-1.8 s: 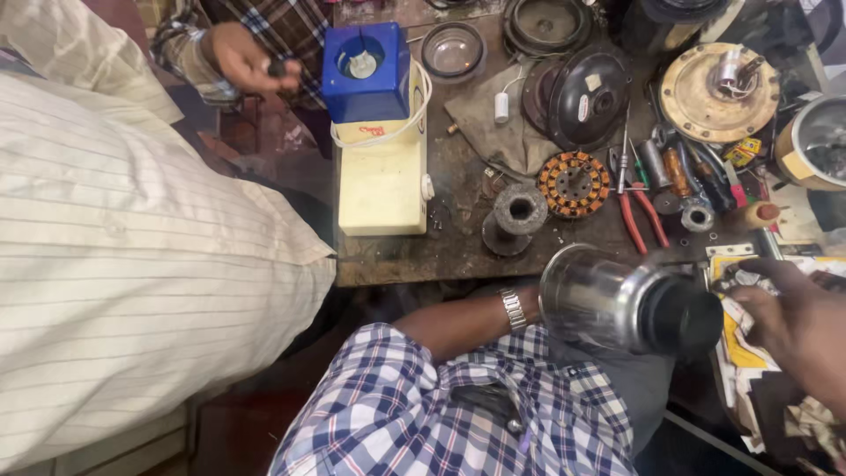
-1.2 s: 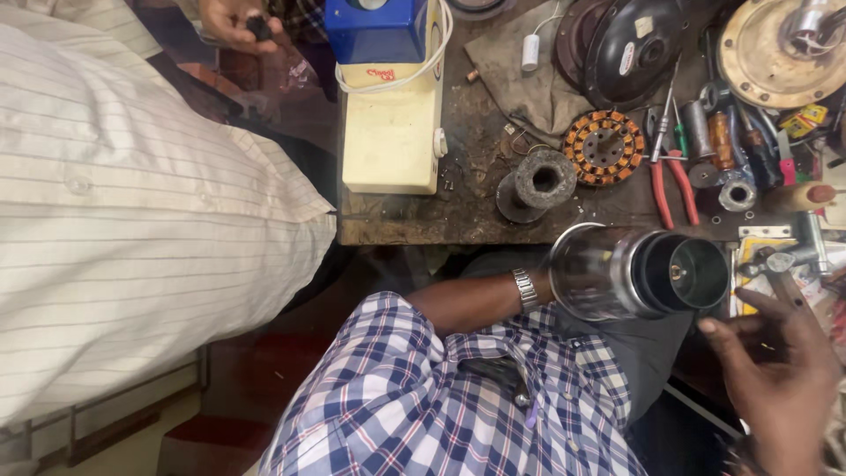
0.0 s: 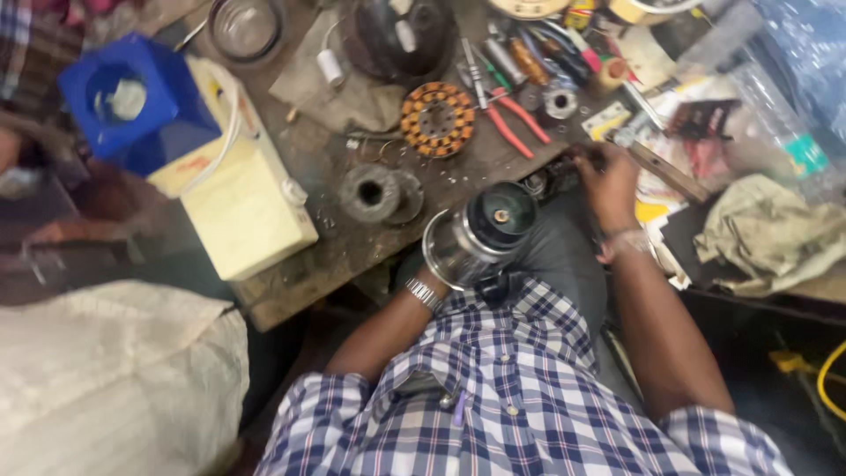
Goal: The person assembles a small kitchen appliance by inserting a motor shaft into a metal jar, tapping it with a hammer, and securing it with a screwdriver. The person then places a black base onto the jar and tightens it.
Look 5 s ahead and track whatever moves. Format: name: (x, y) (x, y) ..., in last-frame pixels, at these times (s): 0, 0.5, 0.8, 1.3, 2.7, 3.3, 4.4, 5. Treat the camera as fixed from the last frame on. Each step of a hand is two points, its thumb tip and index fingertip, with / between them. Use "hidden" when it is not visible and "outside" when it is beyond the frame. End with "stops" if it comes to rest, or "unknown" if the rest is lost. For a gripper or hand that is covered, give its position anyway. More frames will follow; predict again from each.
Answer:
steel mixer jar with black base: hidden hidden hidden hidden hidden (493, 225) (515, 221) (515, 228)
small black coupler: hidden hidden hidden hidden hidden hidden (576, 196) (571, 219)
right hand: (578, 163)/(585, 152) (594, 153)/(605, 143) (586, 194)/(590, 181) (571, 238)/(563, 216) (568, 251)/(566, 245) (574, 101)/(577, 106) (598, 200)/(605, 185) (581, 232)/(591, 217)

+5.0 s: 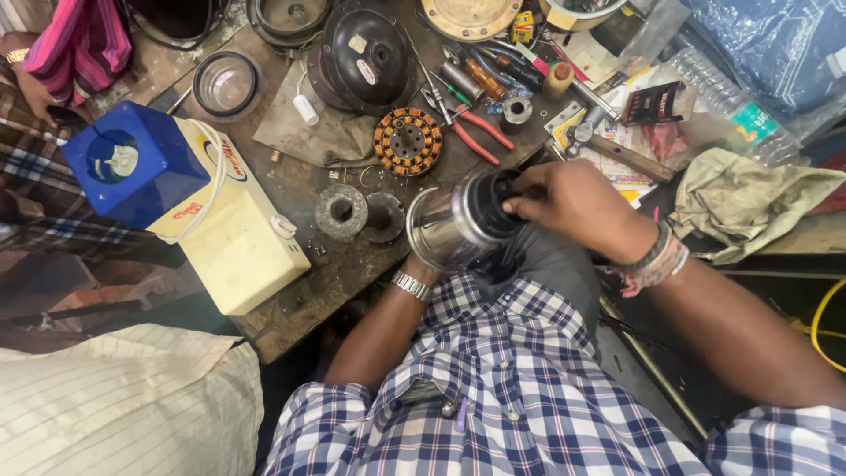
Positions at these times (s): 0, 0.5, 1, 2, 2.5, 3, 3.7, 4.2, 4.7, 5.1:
steel mixer jar with black base: (463, 221) hidden hidden hidden hidden hidden hidden (463, 243) (463, 230) hidden
small black coupler: (504, 198) (497, 196) (505, 195) (521, 206) (542, 216) (510, 218) (507, 221) (487, 224) (493, 210) (493, 211)
right hand: (514, 208)/(521, 192) (541, 218)/(511, 214) (562, 186)/(530, 145) (542, 223)/(514, 206) (545, 252)/(539, 187) (525, 240)/(518, 206) (509, 240)/(529, 221) (502, 267)/(517, 228) (508, 241)/(523, 180) (508, 235)/(498, 195)

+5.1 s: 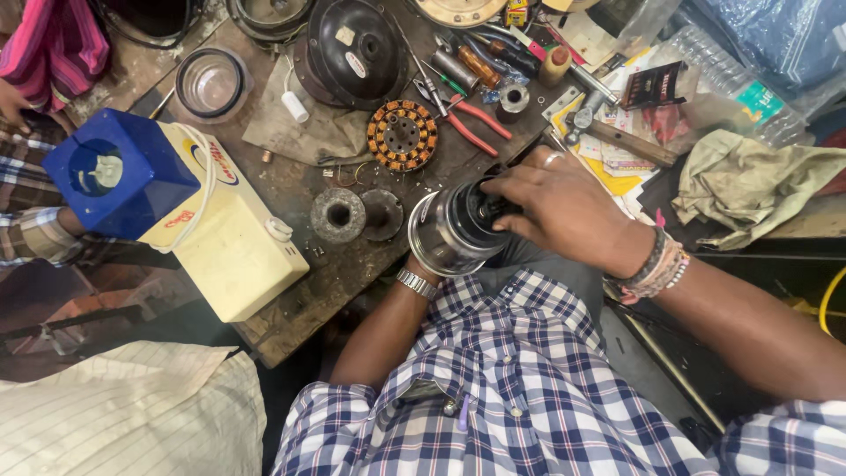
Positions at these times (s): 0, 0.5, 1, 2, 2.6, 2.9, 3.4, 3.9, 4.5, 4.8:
right hand: (504, 230)/(492, 190) (472, 156)/(481, 142) (506, 189)/(501, 170) (515, 203)/(513, 188) (523, 214)/(510, 196) (524, 217)/(508, 199) (573, 163)/(574, 154) (549, 135)/(552, 126) (616, 66)/(618, 51) (637, 3)/outside

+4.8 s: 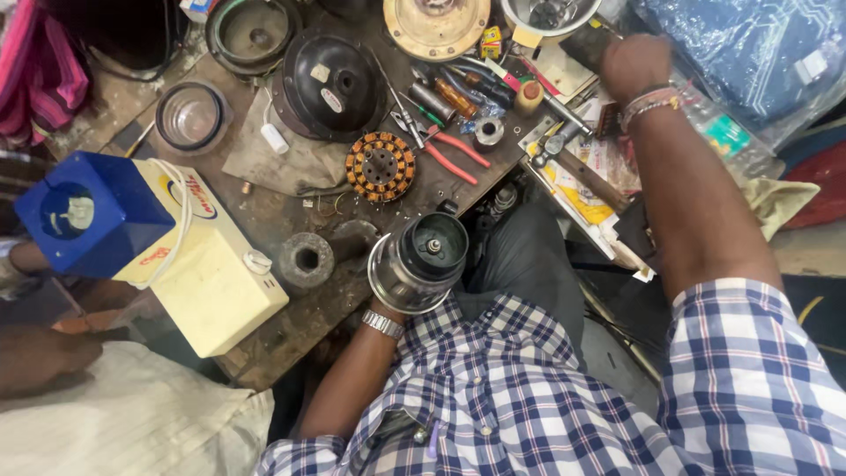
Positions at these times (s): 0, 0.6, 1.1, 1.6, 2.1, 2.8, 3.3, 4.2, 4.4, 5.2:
steel mixer jar with black base: (419, 262) (424, 265) (421, 265) (424, 261) (436, 252) hidden hidden hidden hidden hidden
small hinged tin of washers: (590, 48) (569, 73) (587, 71) (579, 69) (570, 88) stops
right hand: (605, 56)/(617, 52) (574, 94)/(595, 54) (618, 59)/(620, 53) (586, 82)/(582, 70) (590, 78)/(591, 69) (578, 82)/(578, 72) (465, 238)/(463, 226) (493, 258)/(468, 242) (488, 251)/(474, 228) (445, 224)/(454, 211)

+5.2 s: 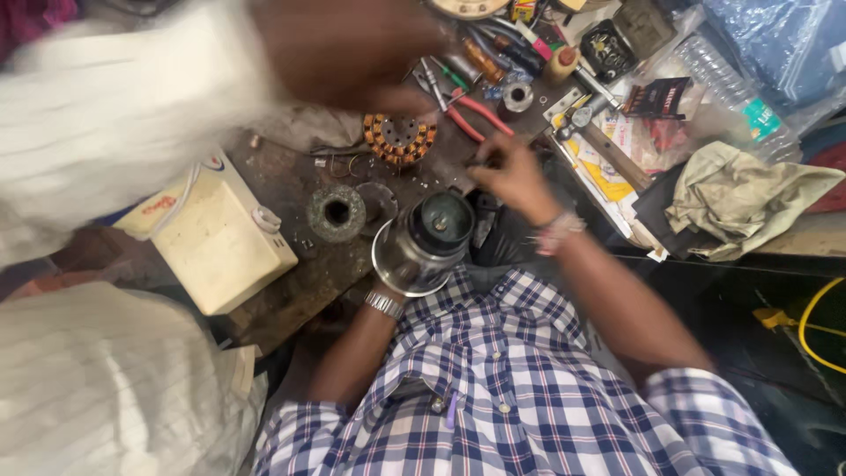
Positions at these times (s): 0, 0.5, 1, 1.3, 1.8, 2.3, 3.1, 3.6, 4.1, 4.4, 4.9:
steel mixer jar with black base: hidden hidden (458, 204) (457, 196) (462, 181) hidden hidden hidden hidden hidden hidden
small black coupler: hidden (490, 182) (504, 181) (508, 171) (502, 169) (496, 167) (500, 175) (513, 177) hidden hidden hidden
right hand: (474, 171)/(485, 157) (507, 195)/(491, 170) (515, 202)/(499, 161) (523, 197)/(517, 162) (540, 163)/(539, 170) (542, 204)/(513, 205) (551, 179)/(518, 118) (520, 202)/(504, 182) (525, 197)/(524, 183) (529, 203)/(518, 186) (533, 216)/(520, 193)

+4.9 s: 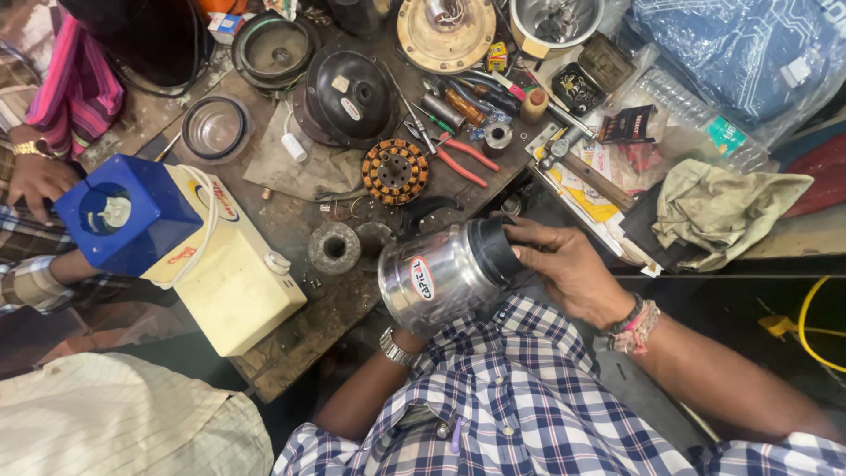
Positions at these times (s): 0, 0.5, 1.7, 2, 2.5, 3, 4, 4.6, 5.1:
red-handled pliers: (453, 152) (453, 152) (453, 152) (453, 152) (453, 152) (436, 152) (567, 242) (563, 202) (571, 216)
right hand: (518, 253)/(504, 233) (525, 248)/(514, 212) (529, 292)/(513, 231) (521, 235)/(511, 246) (541, 232)/(558, 241) (449, 193)/(455, 175) (605, 287)/(579, 278) (594, 222)/(573, 188) (592, 234)/(594, 217)

